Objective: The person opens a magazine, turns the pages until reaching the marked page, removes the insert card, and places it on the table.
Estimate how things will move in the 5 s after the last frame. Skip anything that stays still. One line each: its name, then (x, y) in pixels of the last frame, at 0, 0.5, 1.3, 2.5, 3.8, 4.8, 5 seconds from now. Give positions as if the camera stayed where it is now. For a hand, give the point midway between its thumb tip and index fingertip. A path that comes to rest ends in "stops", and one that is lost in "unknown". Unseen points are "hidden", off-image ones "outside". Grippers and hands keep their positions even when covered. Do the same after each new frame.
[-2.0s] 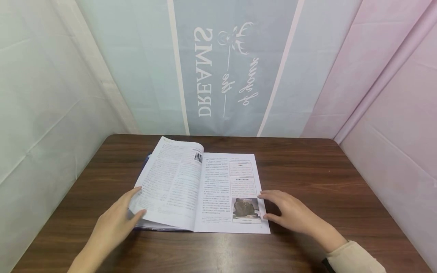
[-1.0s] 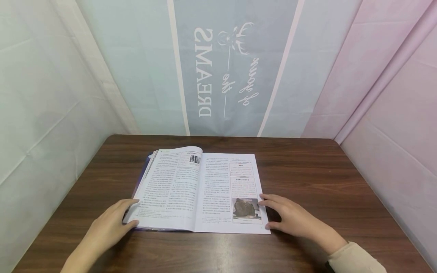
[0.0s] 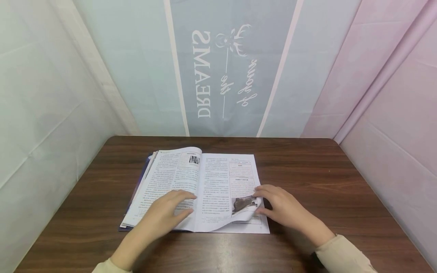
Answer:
left hand: (196, 207) (226, 207) (224, 193) (161, 191) (143, 213) stops
right hand: (259, 205) (250, 195) (239, 186) (259, 202) (264, 222) stops

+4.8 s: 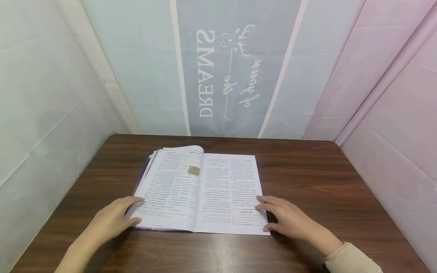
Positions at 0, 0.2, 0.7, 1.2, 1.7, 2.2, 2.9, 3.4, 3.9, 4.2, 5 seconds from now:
left hand: (143, 213) (142, 215) (143, 217) (144, 216) (170, 206) (213, 206) (225, 196) (221, 193) (191, 187) (169, 189) (144, 204)
right hand: (264, 223) (264, 223) (263, 222) (262, 217) (259, 205) (249, 195) (236, 188) (235, 184) (246, 186) (255, 193) (265, 223)

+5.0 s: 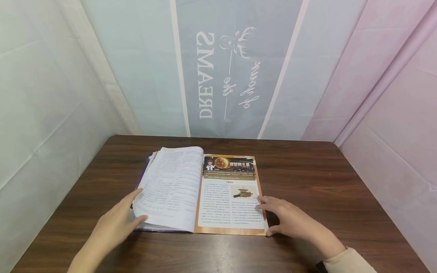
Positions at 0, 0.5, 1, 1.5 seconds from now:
left hand: (144, 206) (139, 215) (152, 207) (201, 208)
right hand: (265, 224) (265, 225) (261, 211) (248, 195)

